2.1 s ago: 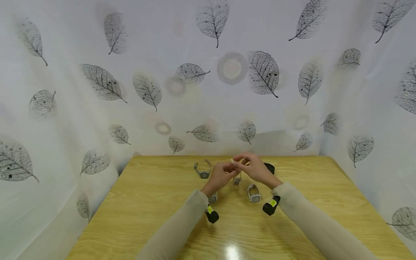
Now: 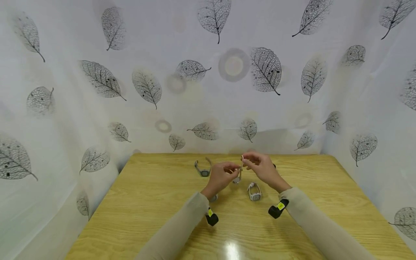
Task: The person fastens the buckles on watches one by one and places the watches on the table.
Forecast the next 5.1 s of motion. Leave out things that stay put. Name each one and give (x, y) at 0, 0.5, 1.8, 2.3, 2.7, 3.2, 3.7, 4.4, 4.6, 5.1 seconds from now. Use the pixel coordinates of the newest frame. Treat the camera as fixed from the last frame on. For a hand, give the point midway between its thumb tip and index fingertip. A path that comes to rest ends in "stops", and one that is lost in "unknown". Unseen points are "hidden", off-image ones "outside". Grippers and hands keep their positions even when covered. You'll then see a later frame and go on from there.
right hand: (242, 159) (242, 161) (241, 162) (241, 163) (239, 165) (237, 169) stops

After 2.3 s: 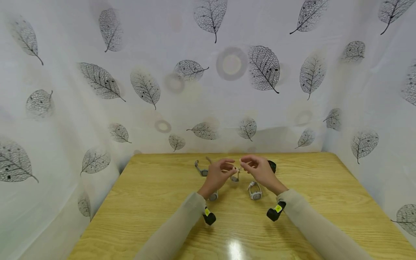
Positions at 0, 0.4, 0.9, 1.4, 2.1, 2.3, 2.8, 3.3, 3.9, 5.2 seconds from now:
left hand: (236, 166) (235, 165) (234, 166) (235, 167) (232, 167) (232, 166) (232, 166) (231, 166) (231, 165) (228, 160)
right hand: (240, 162) (239, 164) (237, 168) stops

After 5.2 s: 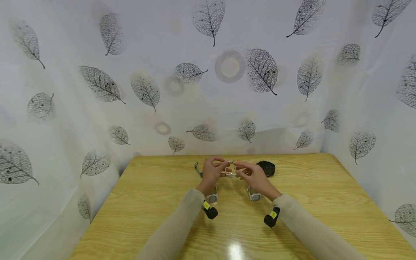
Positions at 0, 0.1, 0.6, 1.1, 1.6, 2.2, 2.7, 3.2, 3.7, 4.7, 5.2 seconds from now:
left hand: (227, 161) (227, 162) (228, 164) (231, 171) (230, 171) (231, 167) (230, 168) (230, 167) (230, 168) (226, 163) (213, 160)
right hand: (235, 168) (235, 168) (235, 169) (237, 169) (236, 169) (236, 164) (236, 166) (235, 165) (236, 166) (235, 162) (233, 160)

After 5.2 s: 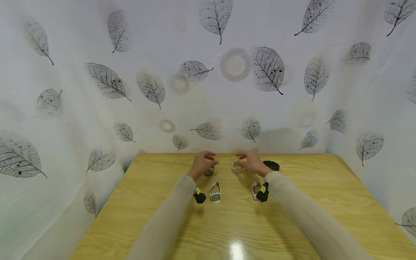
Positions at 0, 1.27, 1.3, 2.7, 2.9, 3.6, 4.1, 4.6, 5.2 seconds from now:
left hand: (217, 158) (199, 161) (199, 161) (203, 167) (203, 167) (203, 168) (201, 168) (204, 167) (206, 164)
right hand: (237, 159) (217, 157) (216, 157) (210, 166) (210, 166) (210, 166) (209, 165) (210, 162) (213, 160)

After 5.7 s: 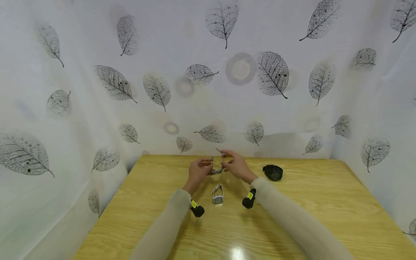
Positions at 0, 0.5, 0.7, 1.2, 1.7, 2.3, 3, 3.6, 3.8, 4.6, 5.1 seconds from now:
gray-strapped watch: (217, 166) (217, 167) (218, 168) (221, 170) (222, 171) (224, 173) (223, 174) stops
left hand: (212, 163) (213, 163) (214, 163) (215, 161) (215, 160) (216, 162) (218, 164) stops
right hand: (221, 157) (222, 156) (222, 157) (224, 159) (225, 160) (225, 164) (224, 164) (223, 165) (223, 167) (223, 168) (223, 172)

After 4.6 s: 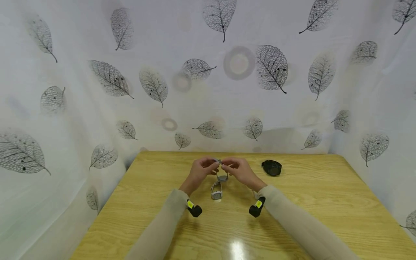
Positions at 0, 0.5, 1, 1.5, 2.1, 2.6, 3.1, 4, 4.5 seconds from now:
right hand: (221, 165) (222, 168) (222, 169) (222, 170) (223, 165) (223, 155) (219, 158) (222, 157) (224, 155)

